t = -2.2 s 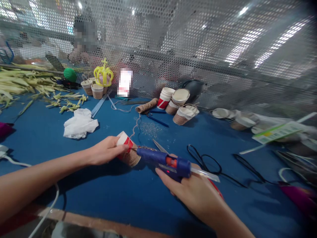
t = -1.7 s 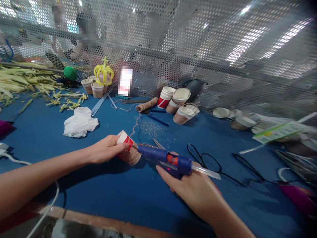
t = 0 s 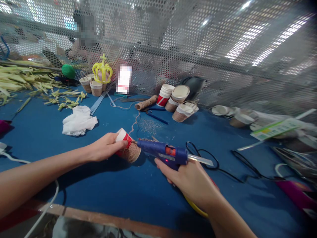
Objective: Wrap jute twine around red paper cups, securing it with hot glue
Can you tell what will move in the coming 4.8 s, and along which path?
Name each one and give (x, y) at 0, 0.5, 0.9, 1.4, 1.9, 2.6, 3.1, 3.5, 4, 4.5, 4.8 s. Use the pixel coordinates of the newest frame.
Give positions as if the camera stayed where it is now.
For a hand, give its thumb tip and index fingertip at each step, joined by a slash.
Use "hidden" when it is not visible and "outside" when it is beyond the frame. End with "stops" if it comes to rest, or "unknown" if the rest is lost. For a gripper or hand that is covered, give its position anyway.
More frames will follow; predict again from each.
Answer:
red paper cup wrapped in twine: (128, 146) (128, 146) (128, 146) (127, 145) (127, 144) (132, 153) (130, 154) (132, 158) stops
blue hot glue gun: (166, 153) (166, 152) (167, 153) (190, 129) (174, 131) (180, 138) stops
jute twine strand: (135, 122) (135, 122) (135, 122) (135, 122) (135, 122) (138, 127) (145, 135) (144, 138) (143, 138) (142, 136) (142, 135)
right hand: (159, 157)/(162, 169) (159, 157)/(160, 166) (157, 159)/(162, 169) (180, 135)/(181, 138) (173, 132)/(175, 141) (134, 131)/(131, 134) (147, 130)/(145, 134) (145, 131)/(144, 137) (143, 133)/(141, 140) (139, 136)/(139, 143) (140, 137)/(140, 145)

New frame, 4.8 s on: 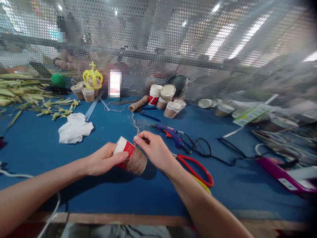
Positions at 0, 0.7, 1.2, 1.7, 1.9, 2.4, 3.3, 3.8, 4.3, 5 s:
red paper cup wrapped in twine: (131, 157) (131, 157) (123, 141) (125, 139) (124, 139) (124, 139) (117, 141) (132, 159) (128, 146) (128, 144)
jute twine strand: (136, 134) (136, 133) (127, 121) (127, 121) (127, 121) (127, 121) (127, 121) (130, 128) (125, 120) (125, 120)
left hand: (129, 153)/(127, 165) (129, 151)/(131, 161) (121, 129)/(128, 134) (125, 144)/(129, 135) (125, 141)/(129, 136) (126, 141)/(129, 139) (123, 134)/(122, 138) (135, 160)/(132, 162) (130, 138)/(133, 142) (127, 135)/(133, 144)
right hand: (135, 137)/(136, 144) (134, 138)/(135, 145) (133, 136)/(132, 131) (134, 134)/(132, 130) (133, 135)/(131, 130) (133, 136)/(132, 131) (127, 149)/(127, 141) (129, 130)/(126, 126) (142, 117)/(140, 118) (171, 138)/(179, 140)

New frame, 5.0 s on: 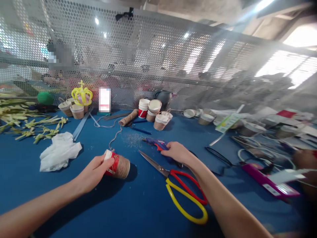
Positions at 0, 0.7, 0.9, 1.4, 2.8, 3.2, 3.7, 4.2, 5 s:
red paper cup wrapped in twine: (117, 165) (116, 161) (115, 160) (115, 159) (114, 159) (114, 159) stops
blue hot glue gun: (160, 145) (151, 154) (150, 164) (147, 173) (146, 173) (146, 173) (147, 170) stops
left hand: (116, 156)/(123, 164) (113, 152)/(121, 156) (114, 151)/(124, 155) (116, 149)/(125, 158) (115, 147)/(121, 158) (115, 147)/(122, 159) (116, 151)/(125, 157) (116, 152)/(125, 157) (116, 154)/(126, 157)
right hand: (161, 151)/(169, 153) (144, 165)/(143, 169) (141, 172)/(141, 172) (143, 173)/(140, 180) (143, 177)/(144, 179) (143, 176)/(144, 179) (146, 170)/(143, 178) stops

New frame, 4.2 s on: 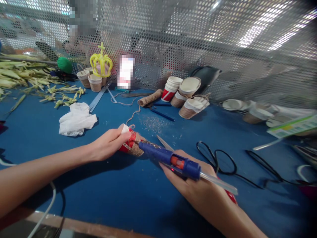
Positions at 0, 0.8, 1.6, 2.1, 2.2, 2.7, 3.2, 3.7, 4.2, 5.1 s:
blue hot glue gun: (173, 161) (175, 161) (175, 163) (175, 163) (175, 163) (173, 165) (179, 158) (179, 158) (181, 156) (169, 165)
left hand: (134, 132)/(143, 140) (134, 134)/(144, 140) (134, 134)/(143, 140) (134, 133)/(142, 141) (134, 135)/(142, 140) (134, 135)/(143, 142) (133, 138)/(135, 146) (132, 139)/(134, 147) (131, 141)/(133, 147) (134, 133)/(142, 147)
right hand: (169, 160)/(162, 166) (169, 161)/(163, 166) (170, 163)/(163, 167) (170, 161)/(163, 168) (170, 162)/(163, 168) (171, 165)/(165, 171) (171, 157)/(164, 162) (174, 167)/(165, 164) (173, 159)/(163, 160) (167, 164)/(162, 172)

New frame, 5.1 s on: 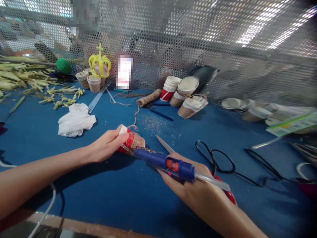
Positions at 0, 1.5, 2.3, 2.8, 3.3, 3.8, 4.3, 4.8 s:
red paper cup wrapped in twine: (131, 141) (131, 140) (131, 144) (131, 145) (138, 159) (138, 167) (134, 163) (135, 167)
blue hot glue gun: (167, 164) (165, 166) (188, 124) (176, 127) (180, 133) stops
jute twine strand: (136, 118) (136, 118) (136, 118) (136, 118) (139, 131) (143, 138) (150, 145) (149, 146)
left hand: (133, 133)/(141, 147) (132, 131)/(141, 142) (130, 136)/(132, 147) (130, 141)/(128, 150) (136, 157)/(127, 168) (137, 156)/(135, 168) (136, 146)/(132, 158) (137, 150)/(133, 164)
right hand: (166, 163)/(160, 171) (164, 168)/(167, 178) (177, 129)/(181, 133) (177, 128)/(179, 135) (145, 128)/(130, 144) (141, 150)/(140, 153) (148, 149)/(148, 153) (146, 145)/(146, 150)

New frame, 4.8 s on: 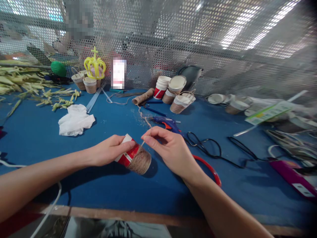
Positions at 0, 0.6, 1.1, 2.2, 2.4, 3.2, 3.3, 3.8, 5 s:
red paper cup wrapped in twine: (135, 157) (137, 157) (137, 156) (131, 142) (131, 142) (130, 141) (130, 141) (132, 139) (136, 154)
jute twine strand: (146, 136) (144, 134) (144, 133) (139, 119) (139, 119) (139, 119) (139, 119) (139, 119) (146, 131)
left hand: (136, 142)/(133, 155) (136, 146)/(135, 159) (136, 146)/(133, 160) (131, 126)/(137, 135) (132, 127)/(138, 134) (130, 126)/(135, 134) (130, 126)/(136, 133) (132, 132)/(139, 136) (137, 145)/(135, 154)
right hand: (143, 136)/(143, 140) (141, 138)/(140, 141) (141, 139)/(139, 143) (134, 148)/(137, 132) (135, 148)/(137, 133) (133, 149)/(137, 132) (133, 150)/(137, 132) (141, 138)/(139, 131) (139, 140)/(143, 143)

